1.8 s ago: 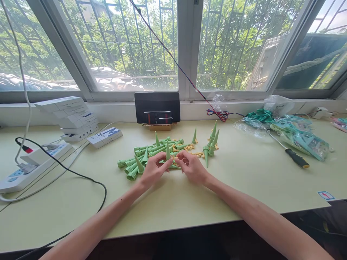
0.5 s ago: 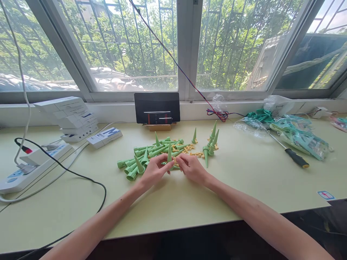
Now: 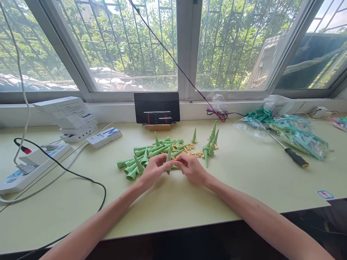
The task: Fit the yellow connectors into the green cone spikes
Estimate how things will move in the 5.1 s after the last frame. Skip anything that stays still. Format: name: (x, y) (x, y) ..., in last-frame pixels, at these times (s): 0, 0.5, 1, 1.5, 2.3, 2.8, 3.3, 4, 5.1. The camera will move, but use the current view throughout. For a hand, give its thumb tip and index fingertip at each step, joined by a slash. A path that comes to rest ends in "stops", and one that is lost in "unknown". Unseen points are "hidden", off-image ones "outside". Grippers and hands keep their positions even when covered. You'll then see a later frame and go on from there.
green cone spike: (169, 154) (169, 154) (170, 156) (173, 160) (174, 161) (168, 154) (169, 155) (173, 160) (170, 155)
small yellow connector: (173, 160) (174, 160) (175, 161) (177, 163) (178, 165) (175, 161) (175, 161) (177, 163) (175, 160)
left hand: (176, 161)/(177, 161) (176, 163)/(177, 162) (176, 164)/(176, 163) (176, 165)/(176, 167) (176, 166)/(177, 167) (175, 161)/(175, 160) (175, 163)/(175, 162) (175, 165)/(174, 168) (175, 163)/(176, 162)
right hand: (174, 162)/(177, 167) (176, 160)/(182, 168) (177, 158)/(181, 169) (176, 157)/(184, 168) (175, 158)/(182, 169) (177, 158)/(181, 167) (177, 160)/(183, 168) stops

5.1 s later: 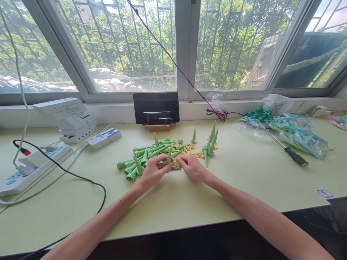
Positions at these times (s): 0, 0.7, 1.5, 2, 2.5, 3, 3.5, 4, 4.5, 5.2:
green cone spike: (170, 155) (173, 166) hidden hidden hidden hidden hidden (200, 141) stops
left hand: (175, 163)/(176, 162) (177, 168)/(177, 170) (177, 166)/(178, 169) (177, 167)/(178, 171) stops
right hand: (176, 158)/(184, 167) (176, 159)/(179, 164) (195, 140)/(195, 143) (197, 131)/(196, 133) unknown

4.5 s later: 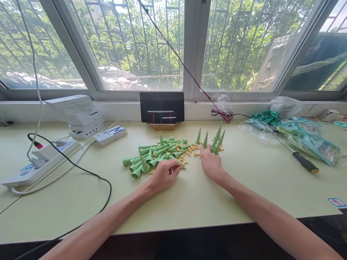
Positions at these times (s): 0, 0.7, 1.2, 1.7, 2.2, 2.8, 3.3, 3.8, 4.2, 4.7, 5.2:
green cone spike: hidden hidden hidden hidden (182, 165) (180, 166) (178, 163) (176, 159) (178, 157) stops
left hand: (181, 167)/(182, 171) (180, 168)/(181, 171) (180, 167)/(182, 170) (180, 166)/(182, 155) (180, 167)/(185, 161) (179, 164)/(186, 162) (176, 161)/(183, 157) (173, 159)/(178, 154) (176, 159)/(178, 155) (179, 160)/(178, 156) (177, 158)/(175, 159)
right hand: (209, 157)/(203, 150) (207, 160)/(200, 153) (207, 160)/(198, 152) (190, 162)/(182, 158) (184, 168)/(179, 168) (185, 170)/(181, 169) (186, 169)/(182, 167) (186, 167)/(183, 166) (190, 159)/(186, 160) (197, 149)/(194, 147) (196, 155)/(193, 149)

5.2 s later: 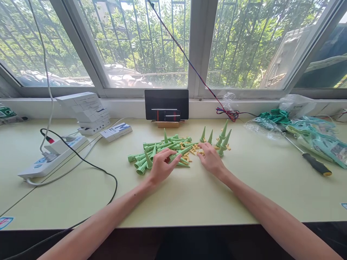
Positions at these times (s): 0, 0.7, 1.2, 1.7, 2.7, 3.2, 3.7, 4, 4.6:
left hand: (180, 155)/(179, 157) (180, 155)/(178, 159) (180, 154)/(177, 159) (180, 153)/(179, 153) (179, 154)/(181, 149) (182, 156)/(181, 148) (184, 160)/(183, 150) (185, 163)/(183, 151) (186, 163)/(183, 152)
right hand: (199, 153)/(196, 147) (194, 153)/(189, 152) (195, 155)/(192, 157) (195, 155)/(189, 156) (187, 160)/(184, 163) (190, 156)/(187, 157) (190, 156)/(187, 156) (188, 158)/(186, 158) (188, 158)/(186, 160)

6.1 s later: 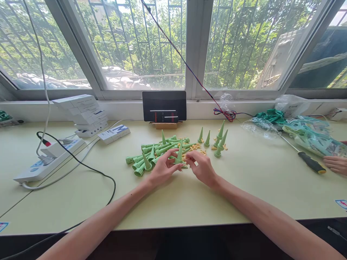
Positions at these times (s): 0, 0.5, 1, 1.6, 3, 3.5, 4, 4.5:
right hand: (187, 158)/(186, 160) (187, 159)/(186, 159) (187, 159)/(185, 157) (188, 159)/(185, 160) (186, 159)/(190, 168) (184, 156)/(190, 167) stops

